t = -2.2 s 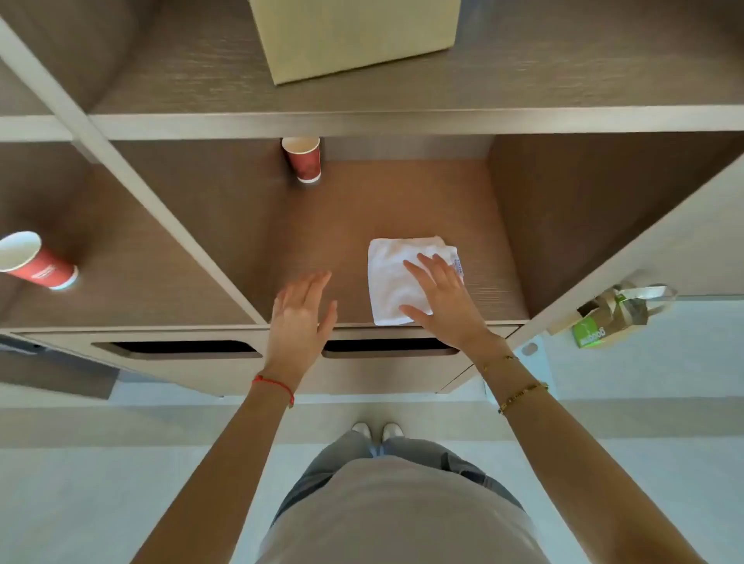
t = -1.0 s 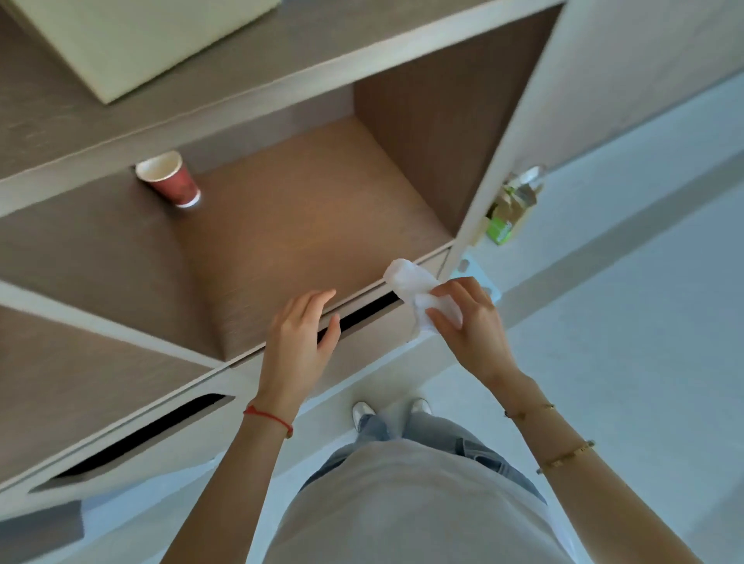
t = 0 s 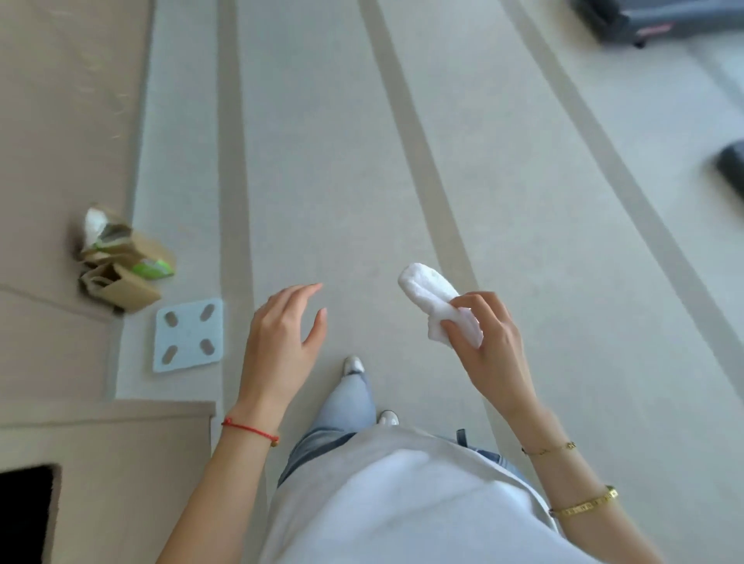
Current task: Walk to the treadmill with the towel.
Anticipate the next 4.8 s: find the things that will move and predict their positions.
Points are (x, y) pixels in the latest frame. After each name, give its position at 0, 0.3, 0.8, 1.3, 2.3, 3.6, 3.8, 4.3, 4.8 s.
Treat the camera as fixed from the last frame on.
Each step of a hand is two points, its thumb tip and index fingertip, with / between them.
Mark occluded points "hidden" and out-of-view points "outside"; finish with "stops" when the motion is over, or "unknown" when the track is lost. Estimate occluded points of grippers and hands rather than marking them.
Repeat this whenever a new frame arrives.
white towel: (441, 305) (523, 239) (608, 99) (689, 11) outside outside outside outside outside
left hand: (317, 313)/(316, 288) (416, 215)/(420, 198) (522, 67)/(529, 56) outside outside outside outside outside outside
right hand: (452, 320)/(451, 310) (525, 257)/(529, 248) (610, 107)/(611, 110) (689, 24)/(693, 20) outside outside outside outside outside

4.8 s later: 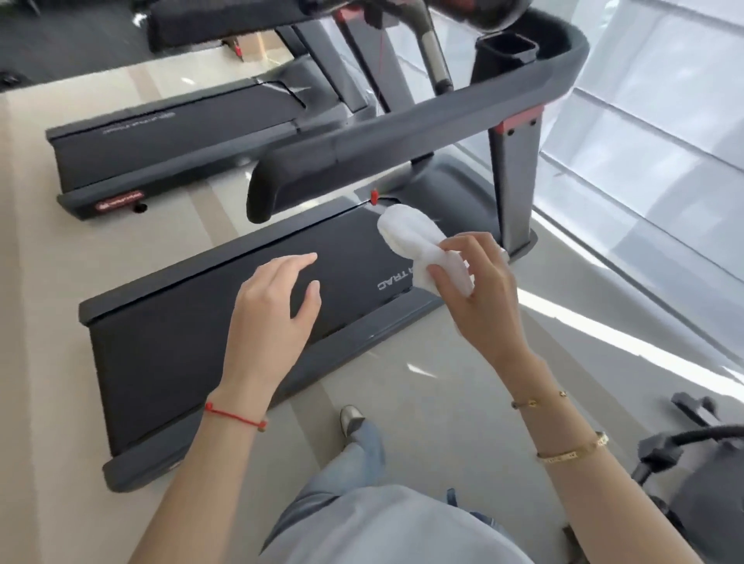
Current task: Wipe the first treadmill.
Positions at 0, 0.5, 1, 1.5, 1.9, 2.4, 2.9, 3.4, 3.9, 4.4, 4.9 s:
white towel: (425, 249) (342, 120) (352, 137) (356, 132) (337, 136) (347, 132) (364, 128) (369, 123) (400, 113) (421, 113) (416, 110)
left hand: (312, 283)/(313, 257) (276, 160)/(269, 145) (274, 156)/(270, 148) (273, 156)/(267, 148) (271, 157)/(267, 149) (270, 160)/(266, 147) (269, 160)/(265, 146) (270, 159)/(266, 147) (299, 145)/(298, 140) (346, 125)/(346, 129) (346, 123)/(347, 128)
right hand: (436, 265)/(440, 252) (354, 133)/(354, 122) (317, 151)/(315, 130) (321, 144)/(320, 133) (304, 140)/(305, 141) (316, 149)/(312, 134) (329, 136)/(331, 129) (339, 112)/(353, 131) (374, 98)/(386, 120) (391, 101)/(413, 118) (387, 106)/(403, 119)

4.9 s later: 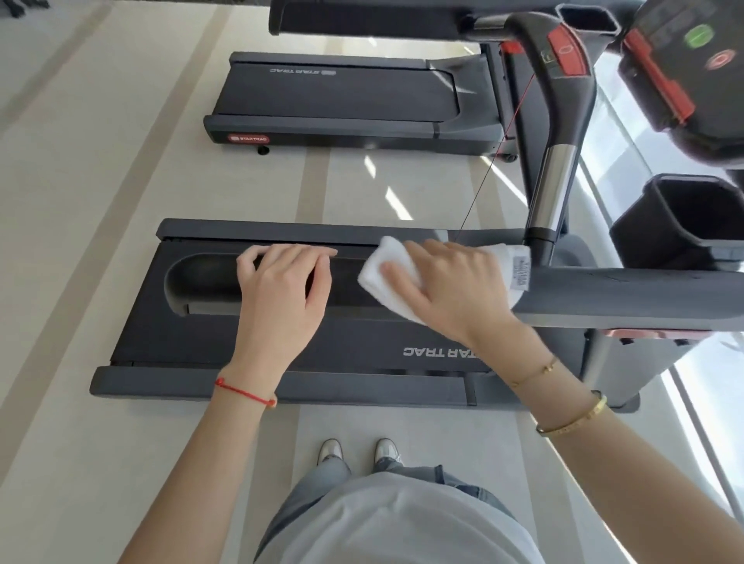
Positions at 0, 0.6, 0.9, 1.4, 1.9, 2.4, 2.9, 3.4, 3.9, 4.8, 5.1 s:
white towel: (442, 277) (325, 276) (371, 273) (324, 270) (344, 272) (347, 273) (351, 273) (438, 279) (559, 286) (717, 292) (623, 293)
left hand: (318, 257)/(332, 255) (213, 266)/(223, 250) (202, 264)/(210, 244) (196, 268)/(210, 244) (192, 267)/(208, 243) (193, 268)/(209, 244) (192, 267)/(207, 244) (245, 262)/(256, 253) (404, 269)/(403, 264) (509, 272)/(502, 265) (508, 274)/(501, 265)
right hand: (394, 257)/(425, 274) (264, 268)/(295, 253) (336, 240)/(360, 270) (281, 243)/(315, 265) (310, 241)/(336, 268) (310, 240)/(336, 267) (319, 241)/(341, 262) (409, 243)/(423, 274) (525, 261)/(526, 266) (703, 256)/(692, 284) (576, 301)/(577, 262)

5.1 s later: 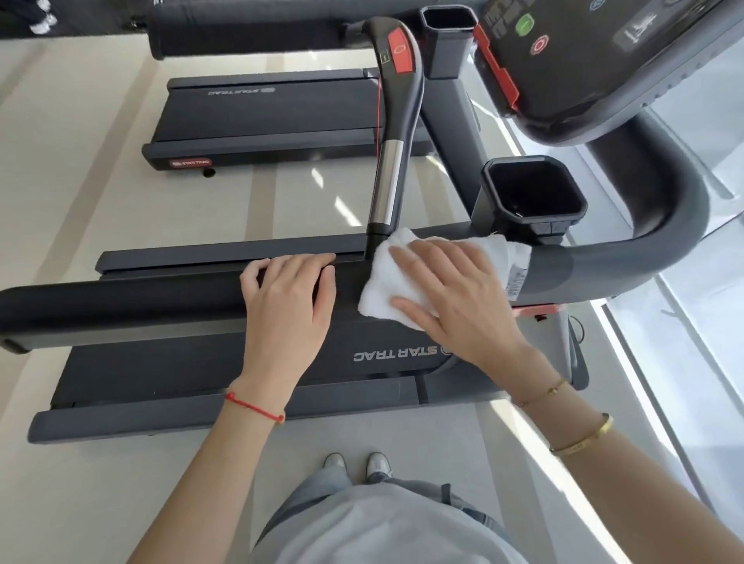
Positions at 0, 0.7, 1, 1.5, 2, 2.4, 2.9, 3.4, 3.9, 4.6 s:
white towel: (442, 276) (333, 278) (247, 281) (91, 296) (76, 299) (87, 292) (83, 296) (101, 293) (255, 285) (530, 266)
left hand: (323, 270)/(329, 262) (205, 275)/(218, 269) (103, 282)/(126, 274) outside/(16, 280) outside/(14, 278) outside/(16, 278) outside/(17, 279) outside/(16, 277) (88, 285)/(114, 274) (383, 263)/(384, 259)
right hand: (396, 288)/(403, 250) (280, 270)/(305, 261) (189, 268)/(232, 269) (22, 298)/(69, 270) (7, 293)/(61, 273) (37, 272)/(89, 290) (19, 283)/(76, 280) (51, 277)/(94, 285) (221, 261)/(247, 266) (496, 253)/(496, 242)

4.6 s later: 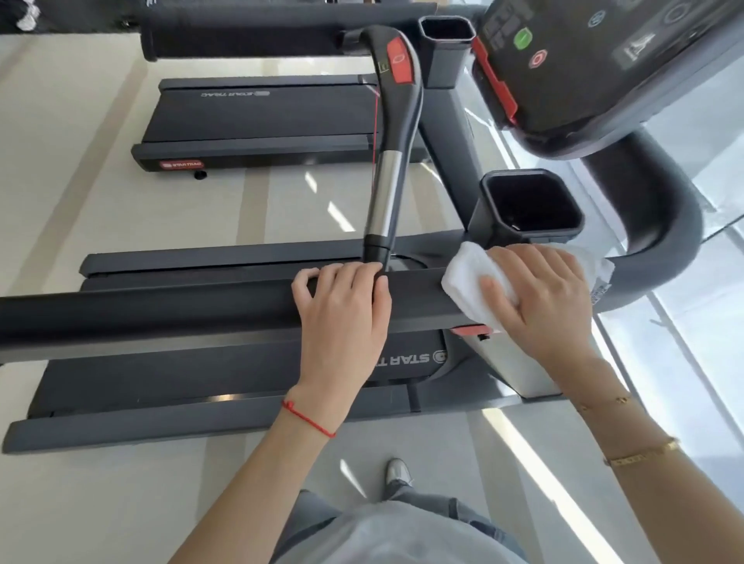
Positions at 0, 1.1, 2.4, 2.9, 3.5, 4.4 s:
white towel: (525, 283) (478, 285) (132, 307) (119, 305) (161, 301) (162, 302)
left hand: (377, 278)/(377, 272) (373, 280)/(373, 270) outside/(9, 289) outside/(4, 282) stops
right hand: (491, 269)/(491, 257) (426, 290)/(440, 262) (72, 298)/(116, 278) (62, 302)/(105, 278) (130, 259)/(157, 296) (115, 278)/(160, 289)

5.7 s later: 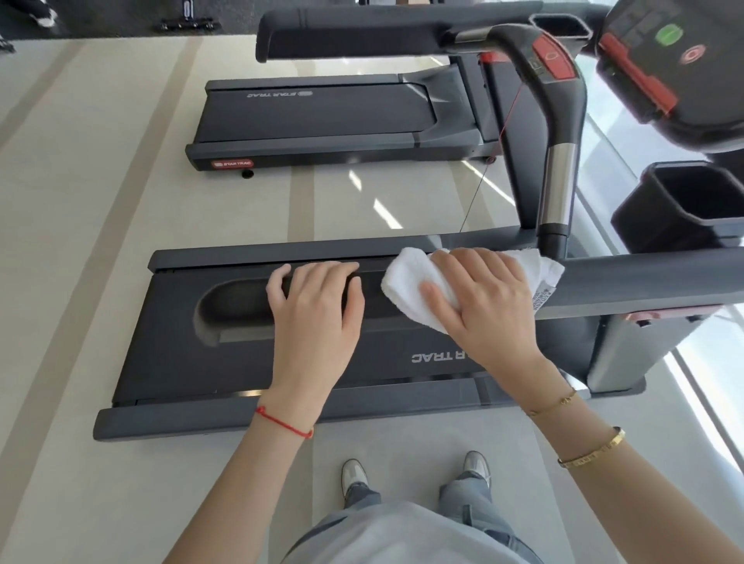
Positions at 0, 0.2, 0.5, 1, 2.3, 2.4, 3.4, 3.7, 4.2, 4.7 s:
white towel: (470, 287) (534, 283) (657, 274) outside (685, 191) (700, 199) (666, 193) (677, 195) stops
left hand: (349, 282)/(351, 271) (414, 279)/(413, 269) (550, 269)/(538, 262) (677, 252)/(656, 245) (664, 196)/(636, 177) (665, 197)/(637, 179) (665, 196)/(638, 182) (672, 193)/(642, 177) stops
right hand: (433, 274)/(443, 259) (498, 275)/(504, 258) (622, 269)/(618, 251) outside (688, 188)/(679, 157) (701, 200)/(704, 170) (661, 177)/(644, 163) (680, 185)/(665, 160) (685, 184)/(666, 156) (693, 192)/(686, 168)

